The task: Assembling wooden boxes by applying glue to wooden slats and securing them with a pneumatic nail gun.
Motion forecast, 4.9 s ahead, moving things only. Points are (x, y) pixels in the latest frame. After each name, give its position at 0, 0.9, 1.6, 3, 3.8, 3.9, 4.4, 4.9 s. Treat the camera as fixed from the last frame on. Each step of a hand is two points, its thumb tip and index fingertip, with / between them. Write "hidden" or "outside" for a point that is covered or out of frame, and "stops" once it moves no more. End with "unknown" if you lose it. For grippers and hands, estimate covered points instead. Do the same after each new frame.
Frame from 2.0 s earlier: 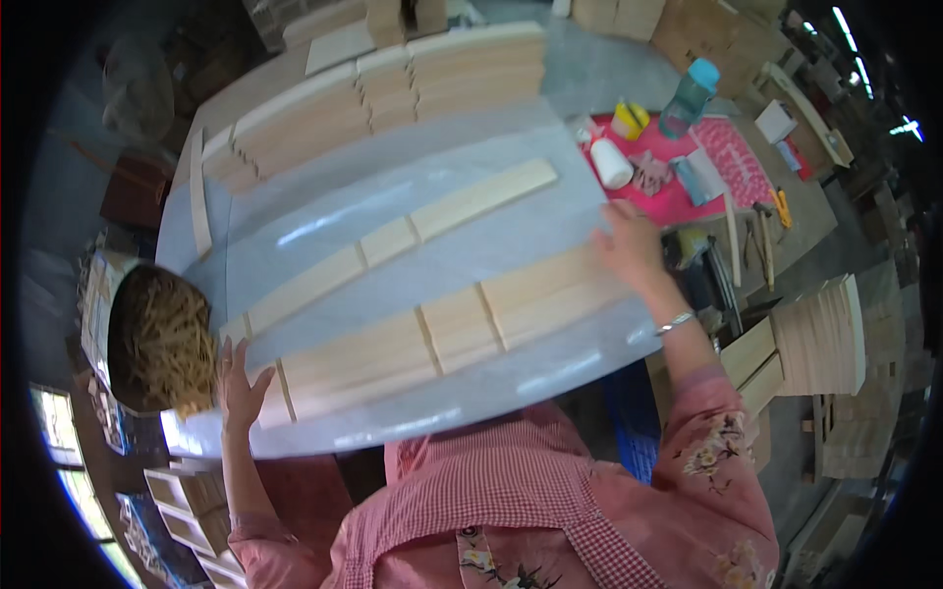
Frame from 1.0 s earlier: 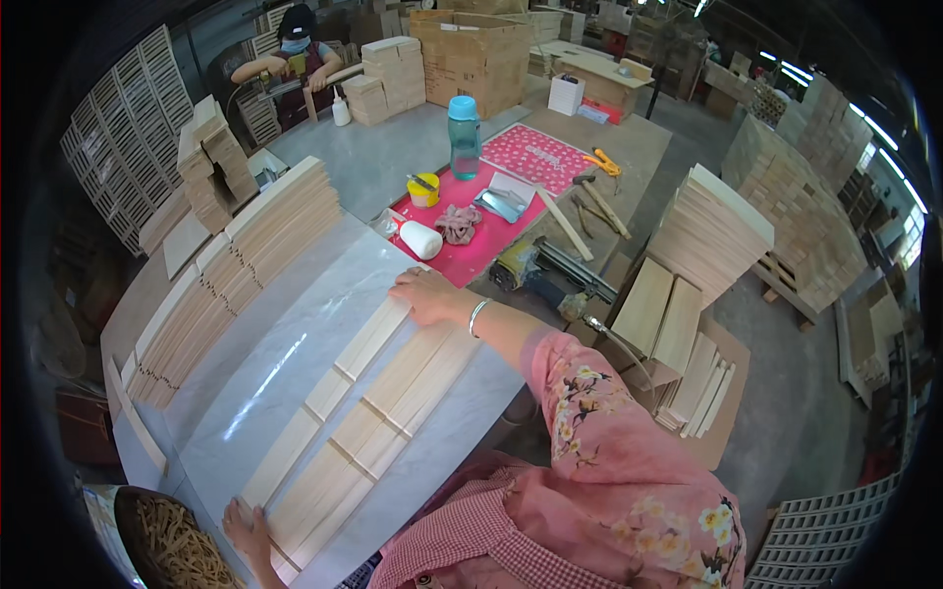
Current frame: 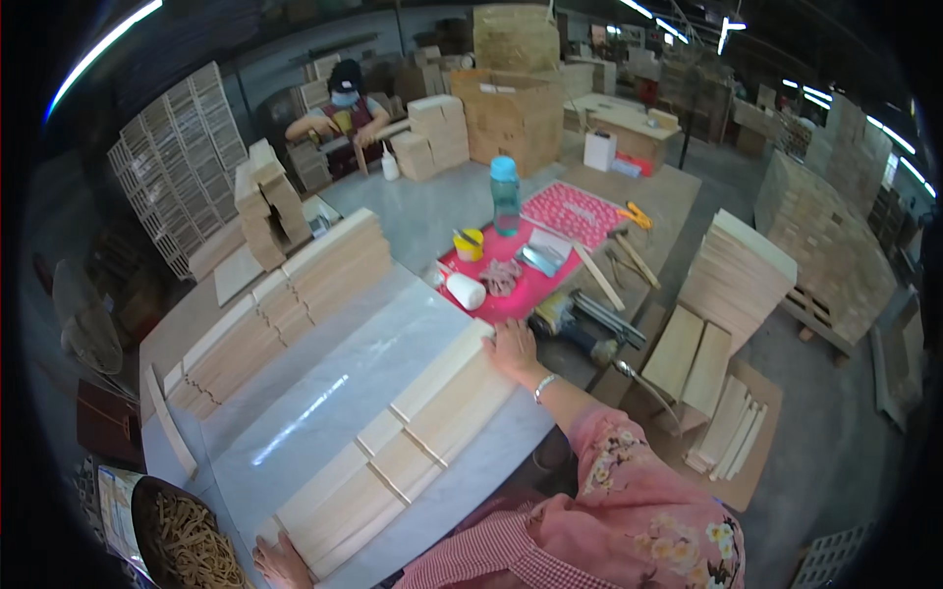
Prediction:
grooved wooden slat: (242, 309) (242, 309) (242, 309) (242, 309) (242, 309) (242, 309) (250, 304) (276, 336)
left hand: (280, 543)/(264, 543) (275, 535)/(257, 548) (281, 534)/(260, 544) (367, 553)/(316, 526) (399, 530)/(358, 491) (399, 530)/(359, 491) (268, 441)/(239, 403) (226, 388)/(220, 357)
right hand: (488, 339)/(499, 333) (485, 339)/(497, 334) (489, 336)/(506, 328) (461, 381)/(451, 356) (334, 321)/(311, 299) (319, 283)/(294, 264) (328, 266)/(314, 253) (368, 311)/(342, 290)

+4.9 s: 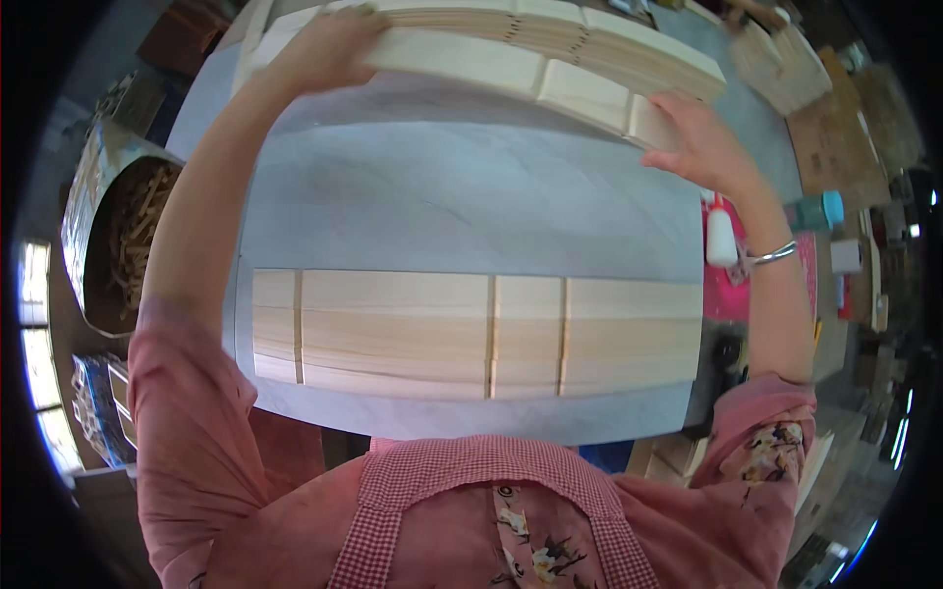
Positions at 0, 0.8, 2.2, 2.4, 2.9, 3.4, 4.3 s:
grooved wooden slat: (460, 377) (460, 377) (460, 377) (460, 377) (460, 377) (460, 377) (464, 395)
grooved wooden slat: (461, 336) (461, 336) (461, 336) (461, 336) (461, 336) (461, 336) (467, 360)
grooved wooden slat: (463, 294) (463, 294) (463, 294) (463, 294) (459, 309) (458, 315) (479, 341)
grooved wooden slat: (505, 84) (420, 225) (451, 243) (465, 241) (465, 249) (464, 252) (469, 270)
grooved wooden slat: (508, 66) (445, 181) (479, 228) (478, 222) (457, 240) (458, 250) (492, 281)
left hand: (362, 72)/(387, 28) (341, 221)/(346, 176) (318, 223)/(298, 189) (268, 225)/(244, 209) (274, 235)/(264, 211) (273, 237)/(266, 218) (449, 394)/(454, 326)
right hand: (651, 166)/(646, 110) (575, 216)/(593, 179) (684, 250)/(693, 247) (694, 251)/(700, 250) (692, 243)/(702, 245) (688, 241)/(702, 248) (497, 225)/(514, 203)

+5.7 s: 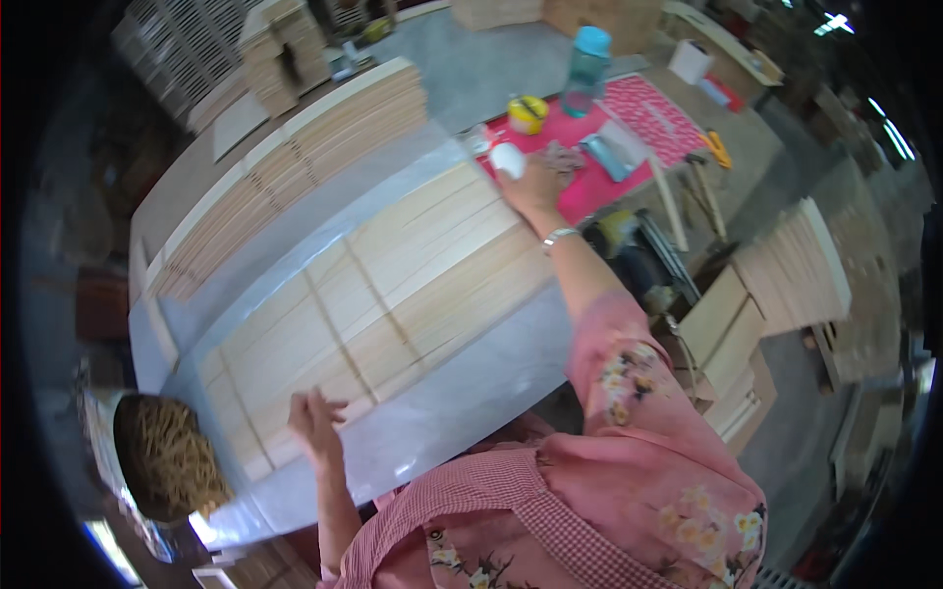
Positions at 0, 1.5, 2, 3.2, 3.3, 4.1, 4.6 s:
white glue bottle with red nozzle: (507, 159) (422, 330) (355, 342) (389, 233) (390, 234) (482, 364) (354, 273)
left hand: (309, 392)/(321, 405) (439, 322)/(423, 302) (326, 331)/(346, 303) (397, 396)/(361, 354) (396, 397)/(361, 354) (395, 389)/(359, 349) (372, 417)/(322, 366)
right hand: (497, 176)/(519, 168) (535, 162)/(552, 151) (363, 362)/(375, 313) (393, 225)/(419, 210) (394, 228)/(420, 213) (495, 353)/(511, 327) (360, 257)/(383, 244)

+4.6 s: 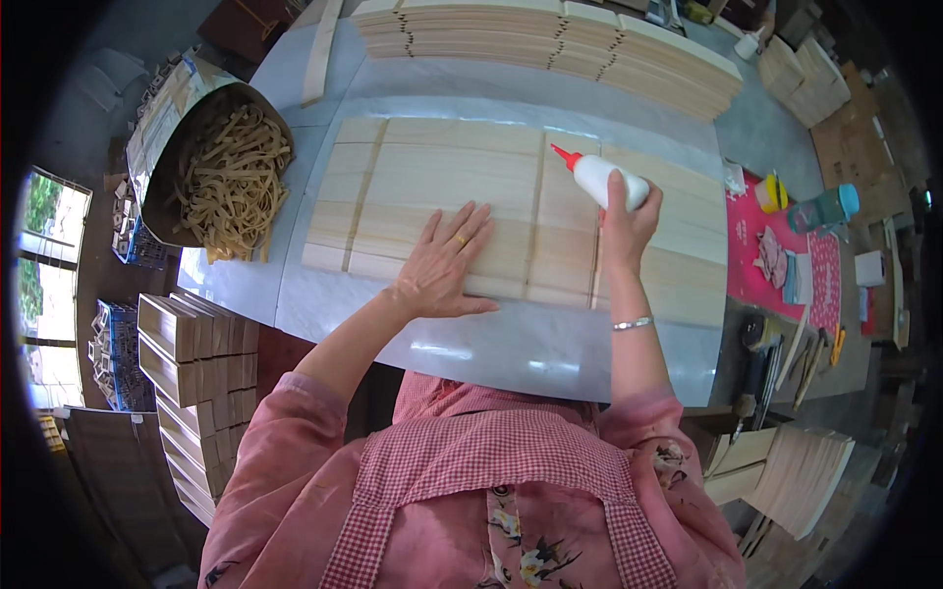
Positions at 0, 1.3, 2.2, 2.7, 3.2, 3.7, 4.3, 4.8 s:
white glue bottle with red nozzle: (607, 181) (592, 289) (427, 131) (405, 216) (394, 264) (388, 186) (318, 205) (319, 199)
left hand: (494, 301)/(493, 222) (466, 270)/(461, 205) (365, 166)/(361, 141) (366, 164)/(360, 138) (342, 191)/(334, 166) (296, 216)/(292, 196) stops
right hand: (619, 174)/(631, 180) (600, 282)/(612, 270) (423, 127)/(453, 119) (401, 212)/(429, 193) (389, 264)/(415, 239) (389, 189)/(412, 147) (312, 203)/(314, 171) (316, 201)/(311, 168)

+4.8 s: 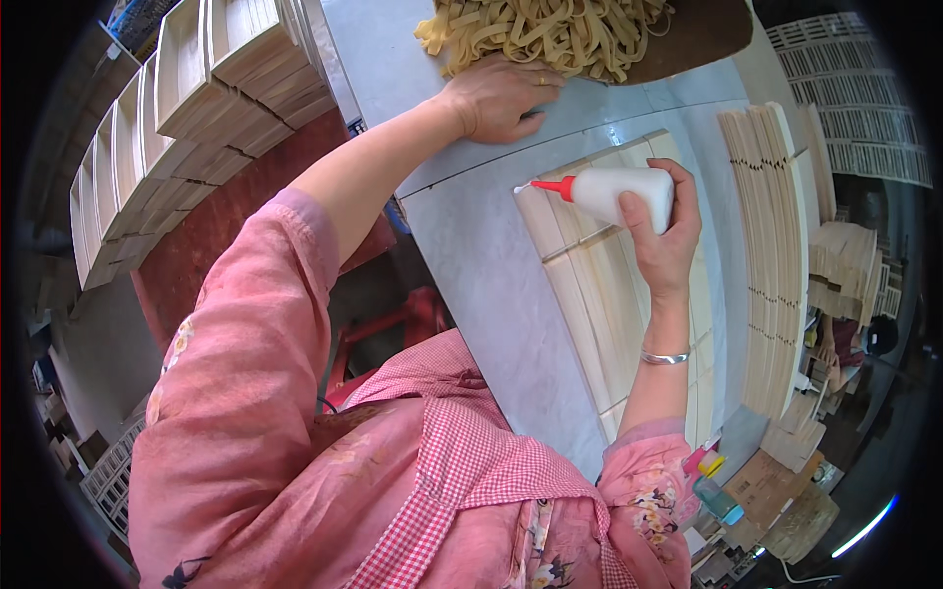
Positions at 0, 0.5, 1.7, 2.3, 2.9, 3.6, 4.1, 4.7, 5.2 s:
white glue bottle with red nozzle: (619, 196) (660, 182) (711, 168) (723, 161) (726, 337) (703, 466) (695, 465) stops
right hand: (619, 199)/(649, 166) (662, 178)/(689, 158) (708, 164)/(734, 158) (718, 156)/(743, 156) (714, 335)/(722, 335) (705, 450)/(711, 453) (676, 182)/(674, 151) (681, 178)/(690, 170) (562, 217)/(541, 183)

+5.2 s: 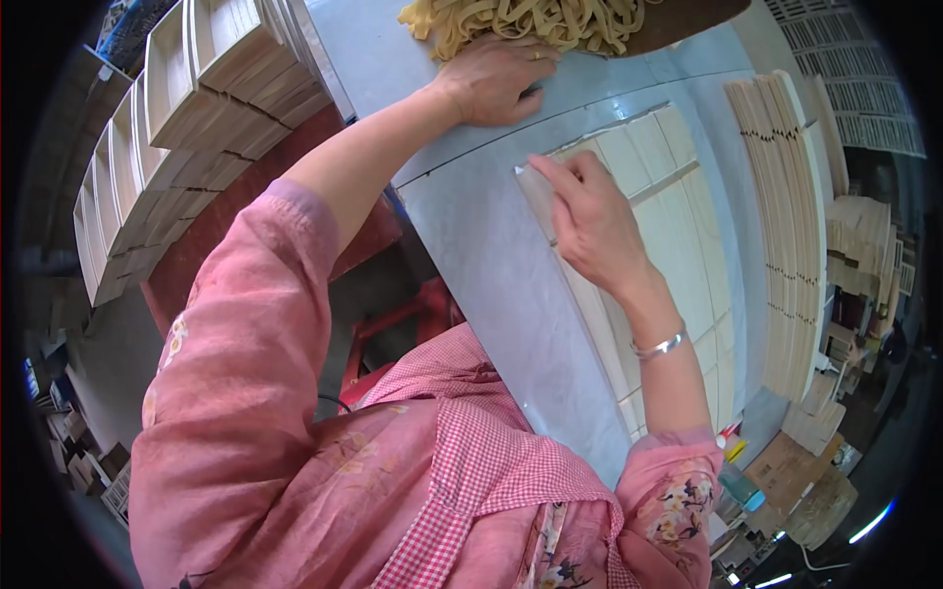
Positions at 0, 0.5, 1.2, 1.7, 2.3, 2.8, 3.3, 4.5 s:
grooved wooden slat: (716, 287) (716, 287) (716, 287) (716, 287) (713, 289) (724, 314) (702, 369) (619, 442)
crumpled pink rag: (735, 481) (735, 481) (735, 481) (703, 474) hidden hidden (694, 482) (694, 482)
left hand: (535, 88)/(546, 68) (536, 87)/(547, 66) (496, 61)/(510, 42) (504, 76)/(523, 57) (524, 87)/(541, 71) (685, 127)/(699, 123) (627, 245)/(625, 237) (577, 355)/(601, 328)
right hand: (570, 196)/(545, 162) (558, 190)/(529, 165) (675, 344)/(702, 322) (689, 468)/(689, 469) (715, 391)/(731, 368) (721, 411)/(727, 405) (677, 448)/(690, 436) (557, 437)/(567, 445)

